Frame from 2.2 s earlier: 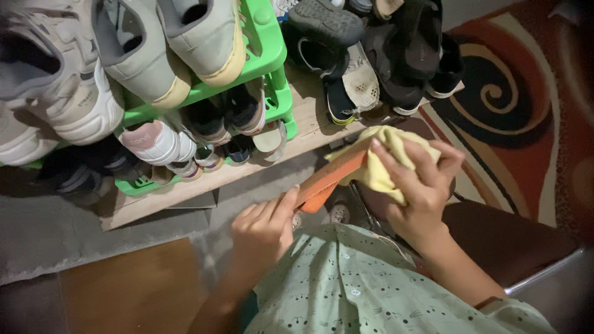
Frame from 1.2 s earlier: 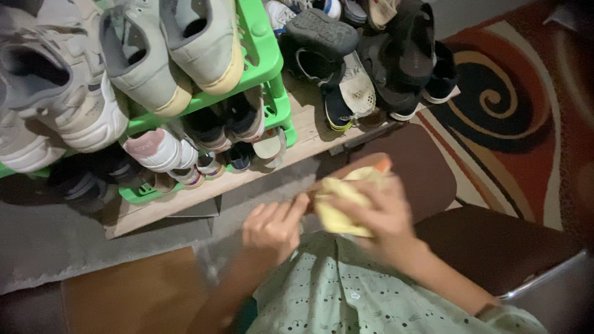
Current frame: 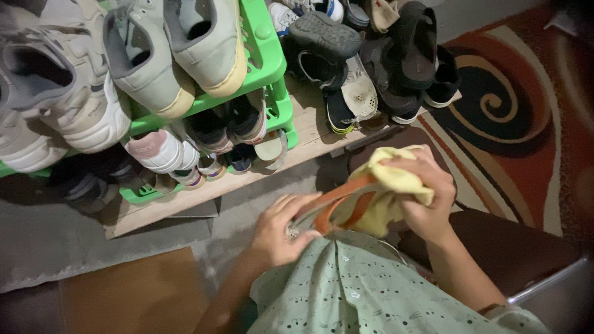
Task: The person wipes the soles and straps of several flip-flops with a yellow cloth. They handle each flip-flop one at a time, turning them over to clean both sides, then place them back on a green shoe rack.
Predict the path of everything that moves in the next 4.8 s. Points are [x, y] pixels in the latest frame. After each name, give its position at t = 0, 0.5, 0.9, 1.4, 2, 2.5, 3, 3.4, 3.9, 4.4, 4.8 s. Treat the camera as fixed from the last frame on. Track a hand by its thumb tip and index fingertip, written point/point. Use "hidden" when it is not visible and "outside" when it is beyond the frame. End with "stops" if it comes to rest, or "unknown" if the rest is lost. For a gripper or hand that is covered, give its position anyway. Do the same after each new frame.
flip-flop with orange straps: [342, 194] [319, 194] [317, 195] [307, 193] [325, 171] [327, 147] [328, 143] [339, 160] [321, 184] [331, 195] [320, 201]
yellow cloth: [392, 184] [363, 186] [352, 184] [363, 181] [387, 166] [362, 171] [347, 173] [382, 175] [366, 192] [405, 153] [375, 178]
left hand: [314, 233]/[315, 197] [301, 200]/[300, 185] [302, 195]/[301, 185] [304, 202]/[290, 187] [300, 204]/[297, 182] [298, 192]/[293, 171] [296, 195]/[290, 174] [302, 206]/[296, 183] [303, 206]/[309, 184] [316, 221]/[328, 215] [292, 229]/[316, 215]
right hand: [382, 189]/[382, 167] [370, 187]/[362, 168] [348, 204]/[350, 184] [356, 192]/[348, 168] [377, 166]/[386, 143] [339, 222]/[315, 194] [350, 209]/[322, 179] [370, 179]/[393, 147] [367, 189]/[365, 161] [348, 207]/[331, 196] [374, 168]/[357, 154]

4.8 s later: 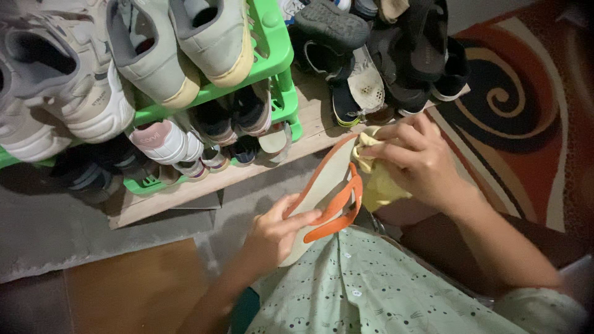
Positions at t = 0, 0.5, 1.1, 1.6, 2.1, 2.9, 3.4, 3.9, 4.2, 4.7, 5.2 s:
flip-flop with orange straps: [322, 197] [318, 175] [322, 159] [311, 160] [280, 183] [285, 179] [284, 167] [284, 156] [286, 153] [272, 171] [266, 170]
yellow cloth: [379, 174] [351, 193] [359, 162] [334, 182] [318, 186] [327, 211] [314, 198] [310, 188] [307, 184] [299, 175] [308, 143]
left hand: [294, 225]/[318, 211] [299, 196]/[287, 170] [296, 184]/[288, 161] [289, 184]/[278, 165] [268, 206]/[254, 190] [273, 190]/[266, 177] [278, 175]/[259, 163] [275, 170]/[255, 151] [277, 170]/[259, 153] [261, 178]/[252, 163] [243, 176]/[251, 162]
right hand: [378, 164]/[362, 150] [354, 194]/[348, 175] [335, 207]/[318, 187] [336, 217]/[316, 203] [331, 215]/[301, 209] [313, 213]/[311, 198] [303, 183]/[299, 175] [301, 167]/[301, 163] [300, 163]/[302, 158] [298, 165]/[296, 154] [296, 154]/[287, 132]

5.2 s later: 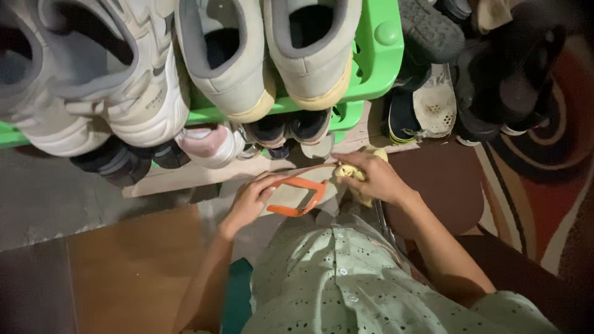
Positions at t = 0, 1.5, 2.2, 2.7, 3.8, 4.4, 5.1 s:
flip-flop with orange straps: [302, 190] [324, 162] [316, 157] stops
yellow cloth: [357, 173] [337, 209] [328, 200] [327, 196] [323, 190] [326, 182] [356, 178]
left hand: [273, 189]/[285, 176] [292, 161]/[287, 152] [294, 160]/[298, 151] [299, 162]/[296, 154] [301, 152]/[292, 142] [306, 158]/[298, 148] [314, 185]/[306, 159]
right hand: [340, 182]/[334, 154] [341, 186]/[340, 182] [331, 173]/[331, 169] [333, 171]/[333, 165] [325, 170]/[329, 162] [324, 165]/[330, 148] [354, 172]/[373, 161]

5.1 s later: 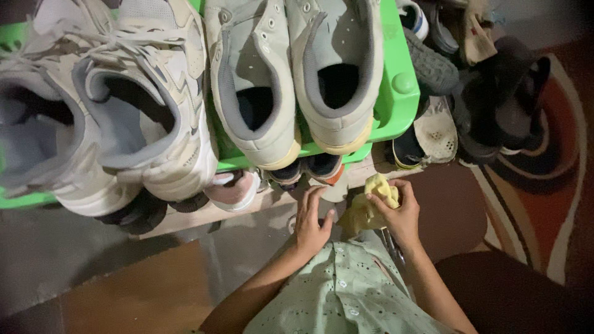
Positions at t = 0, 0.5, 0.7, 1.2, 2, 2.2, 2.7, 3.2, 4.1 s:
yellow cloth: [371, 202] [413, 182] [442, 176] [483, 166] [503, 160] [504, 161] [507, 158] [491, 161] [401, 200]
white perforated shoe: [435, 129] [435, 129] [435, 129] [435, 129] [406, 133] [407, 135] [433, 146] [383, 172] [384, 186]
left hand: [331, 211]/[323, 187] [396, 197]/[392, 170] [418, 179]/[413, 153] [427, 154]/[410, 137] [402, 152]/[396, 144] [403, 153]/[397, 143] [415, 179]/[406, 165] [356, 193]/[354, 179] [348, 204]/[352, 187]
right hand: [370, 196]/[387, 185] [428, 178]/[432, 163] [462, 167]/[468, 153] [505, 148]/[519, 128] [535, 147]/[547, 130] [535, 145]/[546, 130] [534, 145]/[546, 126] [514, 148]/[525, 128] [395, 211]/[392, 190]

